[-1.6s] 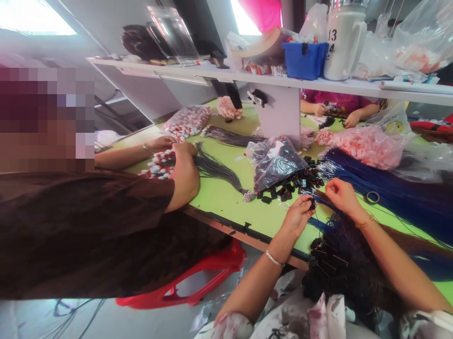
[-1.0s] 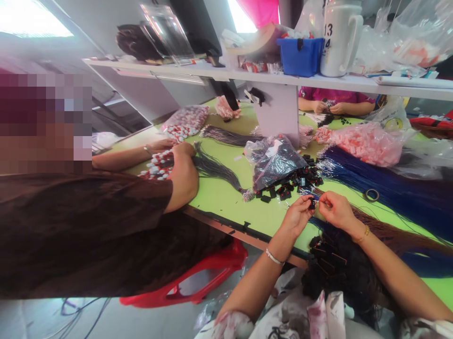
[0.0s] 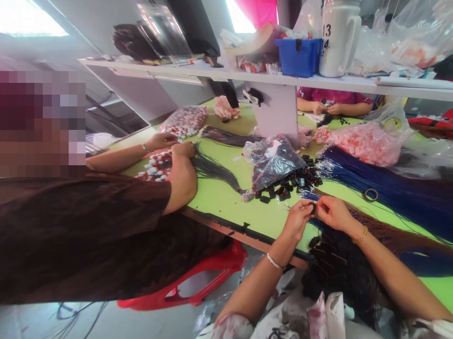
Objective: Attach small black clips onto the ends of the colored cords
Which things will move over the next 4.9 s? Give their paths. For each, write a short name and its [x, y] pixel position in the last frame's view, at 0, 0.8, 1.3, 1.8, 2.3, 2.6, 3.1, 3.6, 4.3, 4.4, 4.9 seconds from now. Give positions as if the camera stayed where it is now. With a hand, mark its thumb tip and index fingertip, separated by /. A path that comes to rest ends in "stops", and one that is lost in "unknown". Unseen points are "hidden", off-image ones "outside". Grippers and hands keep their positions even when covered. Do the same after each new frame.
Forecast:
thin blue cord: hidden hidden hidden hidden hidden hidden [339, 218] [339, 218] [338, 221] [338, 223] [339, 229]
left hand: [315, 206]/[313, 203] [272, 199]/[277, 199] [267, 210]/[269, 208] [300, 205]/[299, 199] [301, 207]/[301, 200] [304, 208]/[302, 201] [299, 211]/[298, 204] [299, 208]/[298, 201] [302, 205]/[301, 198] [303, 204]/[302, 197] [305, 205]/[305, 199]
right hand: [320, 206]/[320, 210] [312, 212]/[312, 217] [309, 206]/[310, 209] [310, 208]/[313, 213] [310, 210]/[314, 215] [309, 210]/[311, 215] [317, 200]/[316, 202] [321, 196]/[320, 196] [313, 197]/[313, 200] [313, 201]/[314, 205] [313, 206]/[316, 212]

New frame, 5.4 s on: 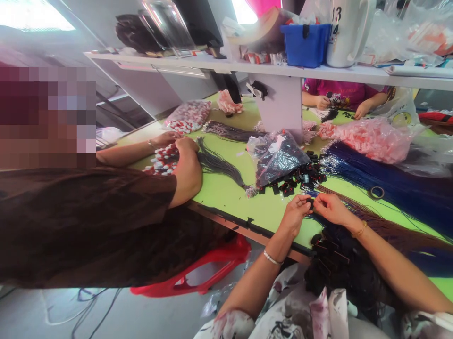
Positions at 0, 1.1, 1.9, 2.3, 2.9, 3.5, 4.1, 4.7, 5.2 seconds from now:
small black clip: [311, 203] [312, 203] [312, 200] [315, 204] [317, 218] hidden hidden hidden hidden
small black clip: hidden hidden hidden hidden hidden [290, 191] [280, 198] [303, 201] [302, 202]
thin blue cord: [345, 230] [339, 214] [343, 223] [345, 228] hidden hidden hidden hidden hidden
thin brown cord: hidden [357, 213] [356, 230] [357, 236] hidden hidden hidden hidden hidden
left hand: [314, 204]/[310, 198] [312, 202]/[310, 197] [312, 201]/[312, 195] [315, 202]/[314, 198] [331, 215]/[334, 208] [289, 198]/[299, 192] [282, 203]/[285, 197] [303, 203]/[303, 195] [304, 205]/[303, 196]
right hand: [317, 204]/[318, 210] [331, 185]/[331, 188] [322, 201]/[323, 203] [320, 203]/[320, 206] [323, 194]/[326, 200] [315, 209]/[314, 211] [308, 200]/[310, 204] [310, 204]/[313, 211] [310, 206]/[313, 211]

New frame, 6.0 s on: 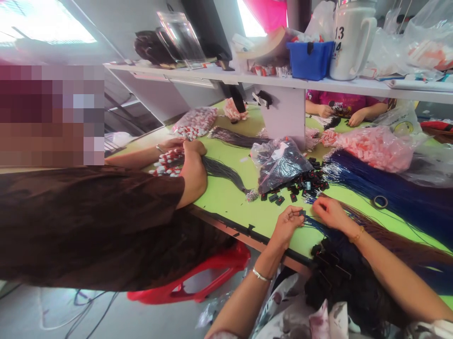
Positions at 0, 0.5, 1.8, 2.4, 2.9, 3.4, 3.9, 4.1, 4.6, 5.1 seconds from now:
small black clip: [303, 215] [301, 213] [309, 211] [311, 214] [311, 211] [313, 207] [314, 209] [315, 210] stops
thin blue cord: hidden [343, 225] [344, 238] [341, 222] [341, 220] [345, 230] [345, 232] [346, 233] [347, 234] [347, 237]
thin brown cord: hidden hidden hidden [357, 223] [359, 221] [358, 238] [358, 240] [358, 242] [358, 243] [358, 246]
left hand: [306, 216]/[303, 210] [304, 213]/[302, 207] [310, 211]/[307, 205] [313, 212]/[310, 209] [312, 209]/[310, 206] [313, 207]/[312, 202] [314, 208]/[312, 203] [315, 209]/[313, 204] stops
right hand: [317, 207]/[316, 211] [326, 200]/[325, 201] [315, 212]/[317, 217] [326, 200]/[325, 203] [332, 192]/[332, 195] [323, 207]/[324, 211] [323, 209]/[324, 214] [322, 210]/[323, 215] [322, 209]/[323, 215] [322, 213]/[322, 217]

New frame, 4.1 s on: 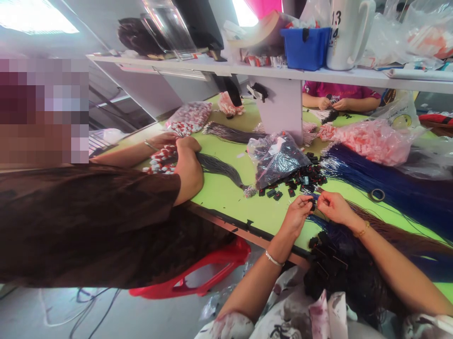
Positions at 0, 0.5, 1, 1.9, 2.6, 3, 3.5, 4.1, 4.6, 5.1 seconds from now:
small black clip: hidden hidden [278, 196] [278, 196] [273, 206] [284, 201] [303, 203] [305, 205] [307, 210] [301, 209]
thin blue cord: hidden hidden hidden hidden hidden [338, 224] [336, 229] [336, 231] [336, 233] [329, 225]
left hand: [313, 203]/[311, 199] [315, 204]/[312, 201] [315, 205]/[312, 202] [310, 209]/[318, 207] [278, 208]/[277, 207] [286, 198]/[287, 194] [303, 203]/[304, 195] [304, 205]/[306, 198] [309, 209]/[307, 203] [305, 210]/[303, 204]

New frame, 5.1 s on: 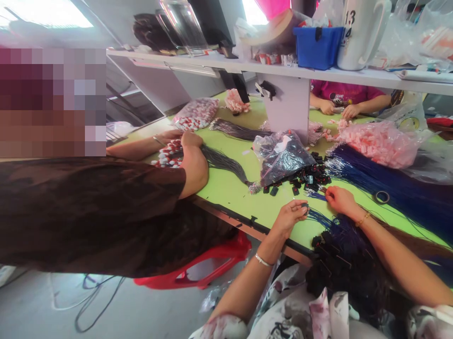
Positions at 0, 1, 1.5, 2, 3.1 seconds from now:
small black clip: [305, 207] [311, 204] [313, 206] [313, 205] [316, 201]
thin blue cord: [346, 218] [345, 228] [345, 232] [342, 216] [346, 221]
left hand: [309, 208]/[307, 203] [312, 204]/[313, 197] [315, 206]/[314, 200] [316, 205]/[314, 200] [316, 202]/[316, 196]
right hand: [329, 196]/[328, 198] [321, 208]/[323, 210] [320, 208]/[321, 211] [331, 195]/[329, 197] [325, 195]/[325, 197]

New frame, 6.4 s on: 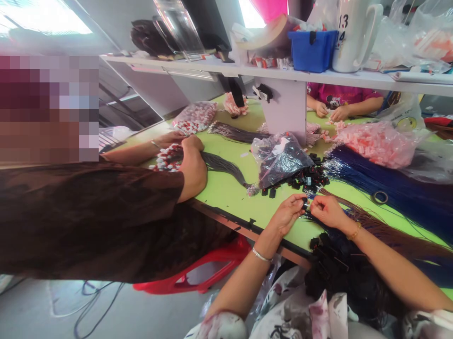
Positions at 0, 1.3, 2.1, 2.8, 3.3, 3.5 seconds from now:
small black clip: [305, 202] [304, 207] [311, 203] stops
thin blue cord: hidden [345, 220] [345, 229] [345, 232] [344, 212] [343, 213]
left hand: [305, 202]/[306, 197] [307, 206]/[304, 202] [310, 202]/[309, 198] [316, 206]/[312, 202] [315, 204]/[312, 201] [315, 202]/[312, 198]
right hand: [313, 209]/[316, 214] [327, 197]/[327, 198] [319, 207]/[320, 210] [319, 205]/[320, 209] [335, 190]/[335, 193] [328, 188]/[328, 191]

